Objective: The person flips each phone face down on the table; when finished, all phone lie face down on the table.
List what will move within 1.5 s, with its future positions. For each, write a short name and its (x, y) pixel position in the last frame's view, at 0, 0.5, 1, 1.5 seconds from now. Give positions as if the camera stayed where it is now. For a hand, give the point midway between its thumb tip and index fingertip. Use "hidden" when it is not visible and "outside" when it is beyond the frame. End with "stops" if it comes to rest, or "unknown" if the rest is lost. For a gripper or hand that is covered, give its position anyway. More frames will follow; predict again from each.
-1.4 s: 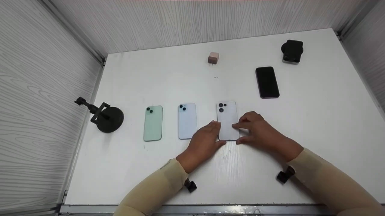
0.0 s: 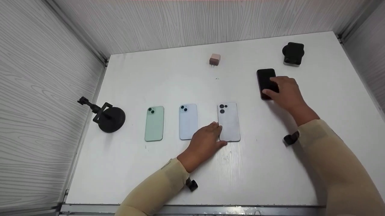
pink phone with black screen: (268, 84) (268, 84) (269, 86) (271, 96)
right hand: (264, 82) (265, 73) (263, 76) (266, 85)

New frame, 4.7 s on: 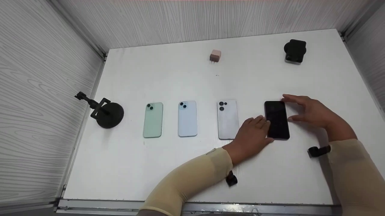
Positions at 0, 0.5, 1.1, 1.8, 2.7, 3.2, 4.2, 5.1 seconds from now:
right hand: (282, 106) (282, 104) (283, 103) (283, 104) (275, 112) (276, 115) stops

